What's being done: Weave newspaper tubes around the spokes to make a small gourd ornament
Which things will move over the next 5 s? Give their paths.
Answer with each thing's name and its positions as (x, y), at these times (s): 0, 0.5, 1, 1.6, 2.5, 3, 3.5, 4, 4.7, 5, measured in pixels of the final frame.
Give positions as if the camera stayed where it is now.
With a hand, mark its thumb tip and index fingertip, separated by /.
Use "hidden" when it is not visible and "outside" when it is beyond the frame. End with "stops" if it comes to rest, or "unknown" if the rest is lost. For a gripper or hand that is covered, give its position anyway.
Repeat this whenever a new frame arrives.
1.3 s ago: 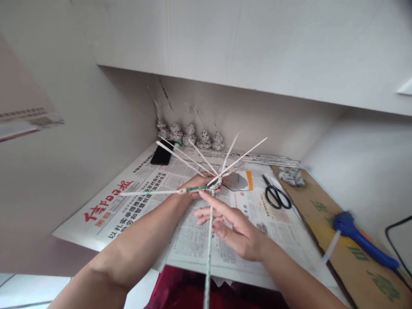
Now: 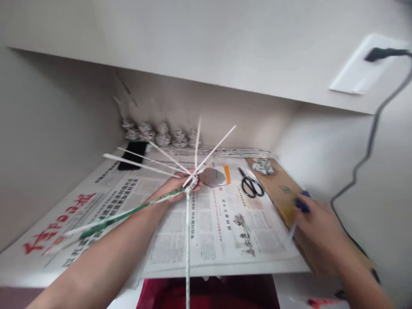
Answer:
woven newspaper gourd with long spokes: (191, 183) (190, 181) (197, 189) (199, 191) (200, 193) (200, 193) (200, 196) (199, 195) (187, 177) (186, 174)
blue hot glue gun: (303, 203) (287, 204) (262, 206) (226, 213) (217, 212) (216, 213) (219, 209) (219, 212) (297, 199) (292, 198)
left hand: (196, 180)/(197, 174) (193, 176)/(198, 173) (202, 183)/(206, 182) (203, 186)/(205, 184) (203, 188)/(206, 186) (203, 188)/(206, 186) (203, 192)/(206, 190) (203, 189)/(205, 187) (193, 170)/(194, 168) (190, 167)/(191, 165)

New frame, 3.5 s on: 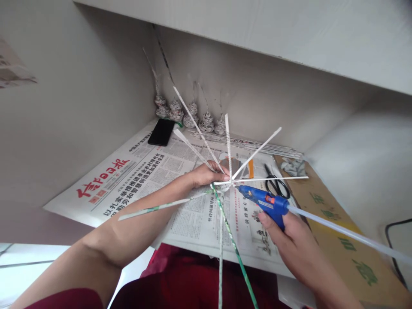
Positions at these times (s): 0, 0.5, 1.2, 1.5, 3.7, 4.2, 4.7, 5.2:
woven newspaper gourd with long spokes: (225, 185) (225, 183) (214, 162) (215, 159) (210, 153) (210, 152) (211, 155) (212, 156)
blue hot glue gun: (268, 203) (272, 206) (338, 213) (337, 212) hidden hidden (323, 199) (323, 199)
long rolled newspaper tube: hidden hidden hidden hidden hidden hidden (290, 146) (299, 180)
left hand: (230, 181)/(232, 179) (231, 178)/(232, 176) (222, 157)/(223, 154) (221, 153)/(221, 152) (214, 144)/(218, 146) (214, 144)/(218, 146) (215, 145)/(219, 146) (217, 149)/(216, 149)
right hand: (262, 215)/(260, 212) (271, 209)/(264, 221) (344, 223)/(335, 208) (324, 199)/(322, 194) (220, 141)/(218, 140) unknown

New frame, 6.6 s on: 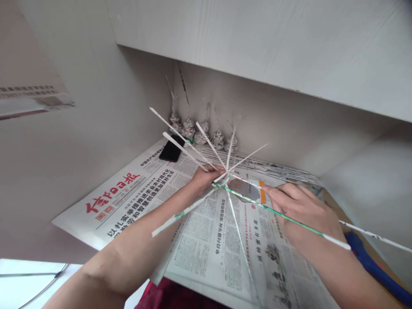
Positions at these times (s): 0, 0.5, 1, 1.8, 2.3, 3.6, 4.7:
woven newspaper gourd with long spokes: (223, 179) (224, 181) (226, 182) (226, 184) (227, 183) (229, 186) (229, 186)
long rolled newspaper tube: (322, 214) (321, 212) (316, 212) (314, 218) (314, 223) (317, 228) (315, 234)
right hand: (277, 199)/(262, 190) (272, 197)/(261, 190) (255, 189)/(252, 192) (246, 184)/(244, 187) (243, 183)/(239, 187) (241, 184)/(239, 190) (240, 185)/(238, 186)

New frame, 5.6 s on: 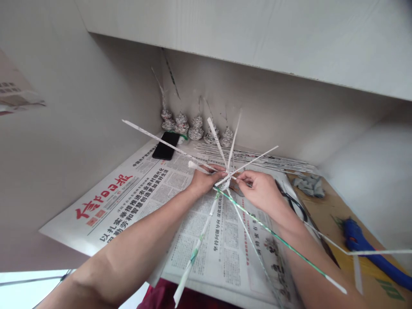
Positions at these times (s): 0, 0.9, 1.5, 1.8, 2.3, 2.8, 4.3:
woven newspaper gourd with long spokes: (225, 182) (225, 183) (225, 183) (225, 182) (221, 178) (209, 165) (197, 157)
long rolled newspaper tube: (318, 232) (317, 231) (316, 228) (316, 227) (318, 227) (321, 201) (289, 187)
left hand: (229, 174)/(225, 171) (229, 174)/(225, 172) (228, 173)/(225, 172) (229, 174)/(225, 172) (225, 169)/(222, 168) (214, 156)/(213, 155) (201, 147)/(201, 146)
right hand: (240, 181)/(237, 183) (237, 180)/(235, 183) (239, 180)/(235, 181) (239, 179)/(235, 180) (243, 176)/(239, 175) (233, 169)/(226, 168) (221, 153)/(217, 151)

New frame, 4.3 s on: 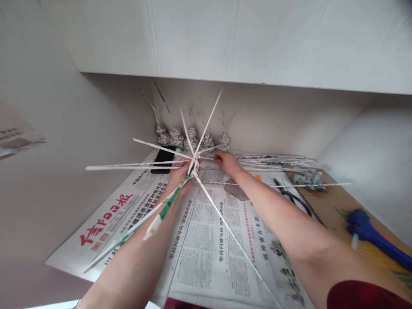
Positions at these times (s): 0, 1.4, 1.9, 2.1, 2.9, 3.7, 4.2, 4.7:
woven newspaper gourd with long spokes: (192, 168) (212, 180) (213, 181) (214, 182) (215, 185) (216, 186) stops
long rolled newspaper tube: (283, 186) (304, 188) (291, 188) (292, 188) (290, 188) (288, 187) stops
long rolled newspaper tube: (264, 158) (317, 193) (314, 203) (313, 205) (312, 207) (312, 215) (311, 222) (313, 222)
left hand: (195, 158)/(195, 157) (216, 172)/(213, 171) (218, 173)/(215, 172) (218, 173)/(216, 172) (220, 176)/(217, 174) (220, 177)/(217, 175) stops
right hand: (217, 160)/(213, 159) (254, 184)/(243, 183) (238, 181)/(235, 181) (238, 180)/(233, 179) (238, 180)/(233, 179) (235, 180)/(229, 180) (228, 179)/(223, 179) (229, 180)/(226, 181)

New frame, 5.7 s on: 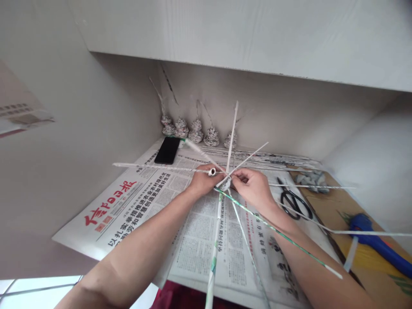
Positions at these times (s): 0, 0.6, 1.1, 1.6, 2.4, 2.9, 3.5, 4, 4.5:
woven newspaper gourd with long spokes: (225, 182) (225, 184) (225, 184) (225, 186) (224, 186) (222, 180) (218, 174) (223, 185) (229, 188)
long rolled newspaper tube: (319, 226) (321, 228) (322, 228) (323, 228) (321, 232) (322, 233) (338, 236) (344, 239) (343, 238)
left hand: (227, 174)/(226, 173) (228, 176)/(226, 175) (227, 176)/(225, 175) (228, 180)/(227, 179) (225, 179)/(225, 178) (224, 175)/(221, 175) (223, 168)/(218, 167) (223, 173)/(221, 173) (230, 180)/(229, 180)
right hand: (233, 177)/(231, 178) (233, 177)/(230, 180) (232, 177)/(231, 184) (231, 183)/(231, 185) (229, 180)/(230, 185) (233, 174)/(229, 172) (251, 178)/(244, 174) (225, 188)/(225, 181) (231, 181)/(231, 180)

